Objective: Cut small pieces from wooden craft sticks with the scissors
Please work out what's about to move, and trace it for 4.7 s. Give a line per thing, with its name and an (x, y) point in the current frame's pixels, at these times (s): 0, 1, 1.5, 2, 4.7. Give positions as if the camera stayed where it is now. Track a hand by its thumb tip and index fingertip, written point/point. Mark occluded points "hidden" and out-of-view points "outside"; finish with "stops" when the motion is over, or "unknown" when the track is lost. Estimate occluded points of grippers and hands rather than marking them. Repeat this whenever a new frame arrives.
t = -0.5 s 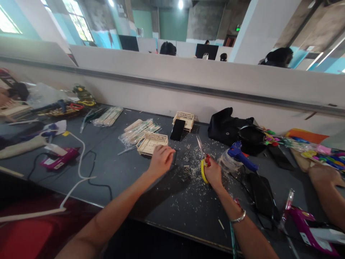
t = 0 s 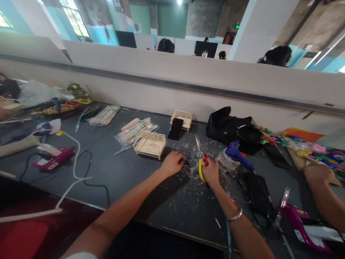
scissors with red and yellow handles: (203, 158) (202, 159) (201, 159) (200, 160) (202, 165)
small wooden craft stick piece: (184, 166) (184, 166) (185, 165) (179, 151) hidden
left hand: (182, 161)/(183, 162) (179, 158)/(181, 159) (183, 166)/(184, 165) (180, 152)/(178, 152) (142, 227)/(141, 229)

